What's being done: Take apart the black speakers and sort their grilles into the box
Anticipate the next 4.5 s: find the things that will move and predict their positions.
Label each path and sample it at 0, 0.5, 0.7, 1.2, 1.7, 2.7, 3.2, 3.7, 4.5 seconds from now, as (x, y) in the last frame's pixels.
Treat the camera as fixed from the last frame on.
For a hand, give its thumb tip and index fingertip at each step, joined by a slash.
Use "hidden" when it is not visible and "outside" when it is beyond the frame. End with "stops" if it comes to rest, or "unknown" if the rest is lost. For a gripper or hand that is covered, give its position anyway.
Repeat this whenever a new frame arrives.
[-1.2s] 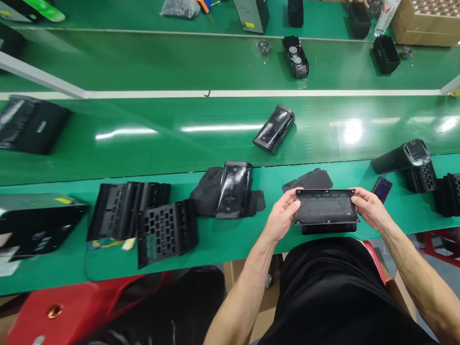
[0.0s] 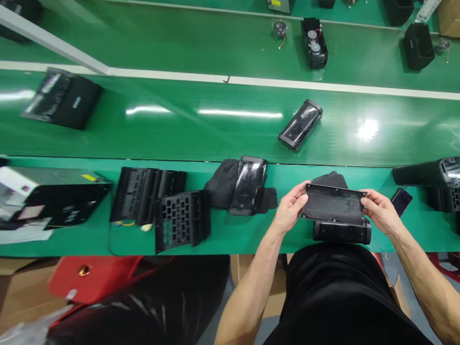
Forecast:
black speaker body: (300, 126) (300, 126) (300, 126) (306, 127) (348, 168) (311, 212) (311, 204) (340, 208) (340, 181)
black honeycomb grille: (334, 204) (314, 189) (292, 184) (267, 198) (293, 190) hidden hidden hidden hidden
left hand: (307, 196)/(310, 183) (288, 195)/(305, 185) (270, 188)/(291, 179) (224, 205)/(271, 187) (247, 195)/(297, 184) (285, 207)/(321, 183) (297, 226)/(316, 181) (329, 225)/(318, 180) (316, 167)/(308, 160)
right hand: (360, 200)/(359, 196) (334, 189)/(334, 185) (323, 168)/(321, 165) (308, 122)/(312, 127) (376, 172)/(345, 148) (321, 218)/(333, 166) (336, 231)/(342, 185) (351, 217)/(356, 179) (360, 186)/(362, 169)

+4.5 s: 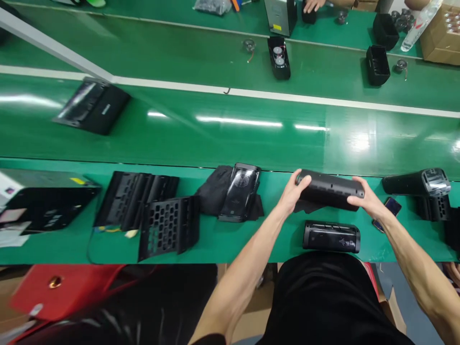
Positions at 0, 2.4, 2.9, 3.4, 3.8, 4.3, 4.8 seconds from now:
black speaker body: (331, 190) (399, 138) stops
stack of black grilles: (433, 207) (433, 207) (430, 200) (439, 250) (309, 194) (276, 200) (275, 200)
right hand: (350, 195)/(354, 178) (404, 220)/(400, 218) (429, 207)/(426, 203) (430, 263)/(432, 256) (326, 188)/(328, 182) (285, 184)/(291, 181) (323, 174)/(330, 177)

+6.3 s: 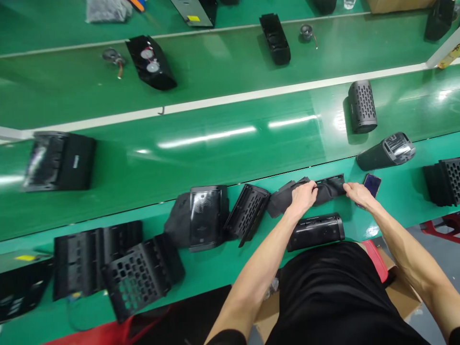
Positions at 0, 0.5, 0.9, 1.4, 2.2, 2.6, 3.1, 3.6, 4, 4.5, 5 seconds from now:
black honeycomb grille: (329, 187) (328, 190) (327, 199) (322, 218) (322, 221) (323, 219) (322, 219) (316, 225) (311, 231) (309, 236) (263, 235)
black mesh cloth: (328, 190) (328, 191) (327, 200) (323, 218) (322, 220) (323, 219) (322, 218) (316, 224) (311, 230) (309, 235) (266, 231)
left hand: (320, 189)/(317, 190) (313, 186)/(311, 187) (310, 196)/(305, 190) (300, 218)/(299, 205) (295, 215)/(299, 209) (296, 214)/(299, 207) (295, 215)/(300, 203) (289, 230)/(291, 207) (283, 238)/(285, 213) (271, 245)/(282, 214) (249, 259)/(262, 227)
right hand: (341, 184)/(345, 193) (340, 180)/(340, 179) (345, 192)/(346, 184) (346, 204)/(344, 197) (348, 209)/(345, 200) (347, 205)/(346, 201) (347, 206)/(344, 200) (344, 214)/(342, 203) (339, 221)/(338, 208) (337, 227)/(339, 211) (315, 223)/(310, 214)

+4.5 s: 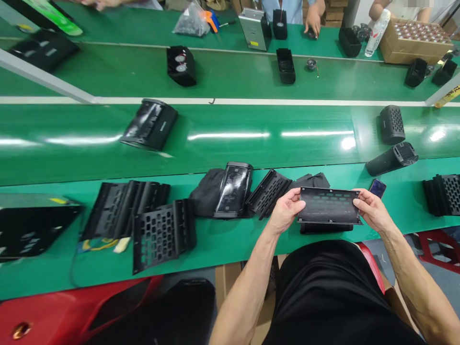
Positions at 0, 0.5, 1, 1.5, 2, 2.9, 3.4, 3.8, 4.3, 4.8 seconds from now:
black speaker body: (326, 227) (326, 227) (321, 242) (351, 210) (300, 220) (308, 208) (329, 180) (311, 209) (321, 207) (334, 168)
black honeycomb grille: (329, 206) (287, 202) (260, 228) (224, 272) (233, 274) hidden hidden hidden hidden (337, 170)
black mesh cloth: (329, 206) (293, 199) (273, 222) (293, 216) hidden hidden hidden hidden hidden hidden
left hand: (301, 204)/(306, 190) (280, 215)/(287, 198) (245, 228)/(275, 197) (276, 224)/(301, 193) (294, 220)/(315, 186) (293, 204)/(292, 155) (307, 196)/(325, 184) (304, 209)/(301, 179) (301, 219)/(296, 190) (296, 191)/(300, 190)
right hand: (354, 200)/(353, 194) (332, 202)/(325, 199) (335, 254)/(320, 227) (356, 209)/(355, 183) (322, 216)/(325, 173) (346, 221)/(350, 184) (328, 212)/(345, 166) (343, 218)/(341, 179) (348, 223)/(353, 194) (349, 178)/(343, 182)

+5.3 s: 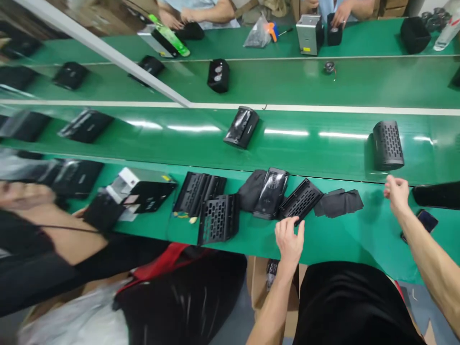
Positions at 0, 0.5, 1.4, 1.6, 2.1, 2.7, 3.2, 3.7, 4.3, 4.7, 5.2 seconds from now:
black honeycomb grille: (301, 199) (326, 225) (351, 245) (351, 240) (347, 234) (349, 237) (351, 238) (355, 247) (352, 245) stops
black mesh cloth: (339, 202) (341, 199) (359, 242) (360, 248) (368, 256) (350, 238) (352, 240) (356, 249) (354, 248) stops
left hand: (304, 221)/(302, 219) (317, 247)/(322, 242) (346, 248)/(346, 239) (357, 255)/(356, 231) (363, 252)/(360, 243) (336, 235)/(332, 241) (337, 227)/(331, 227) (335, 238)/(334, 228) (332, 233)/(332, 225) stops
right hand: (382, 175)/(381, 181) (354, 203)/(357, 207) (364, 235)/(370, 245) (362, 241)/(368, 252) (363, 233)/(365, 250) (364, 232)/(366, 229) (366, 229)/(370, 229) (377, 243)/(381, 242) stops

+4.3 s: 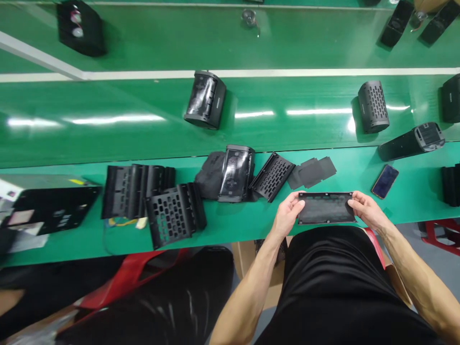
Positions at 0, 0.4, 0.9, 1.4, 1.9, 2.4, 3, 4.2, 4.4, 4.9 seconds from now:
black speaker body: (411, 142) (411, 142) (411, 142) (411, 142) (411, 142) (411, 142) (411, 142) (343, 187) (341, 187) (331, 167)
black honeycomb grille: (326, 208) (325, 207) (325, 207) (327, 206) (328, 203) (331, 193) (312, 186) (318, 202) (318, 201) hidden
black mesh cloth: (326, 208) (325, 207) (325, 207) (327, 206) (328, 203) (331, 193) (312, 186) hidden hidden hidden
left hand: (305, 201)/(305, 194) (303, 202)/(305, 193) (304, 203)/(306, 191) (306, 205)/(307, 190) (308, 204)/(309, 187) (298, 197)/(311, 176) (291, 192)/(316, 163) (309, 199)/(330, 170) (311, 195)/(328, 167) (308, 178)/(315, 160)
right hand: (347, 201)/(352, 202) (346, 200)/(351, 201) (347, 199)/(351, 201) (348, 196)/(354, 200) (349, 194)/(355, 199) (358, 188)/(360, 190) (392, 154)/(418, 150) (328, 190)/(340, 141) (326, 187)/(335, 143) (340, 204)/(373, 160)

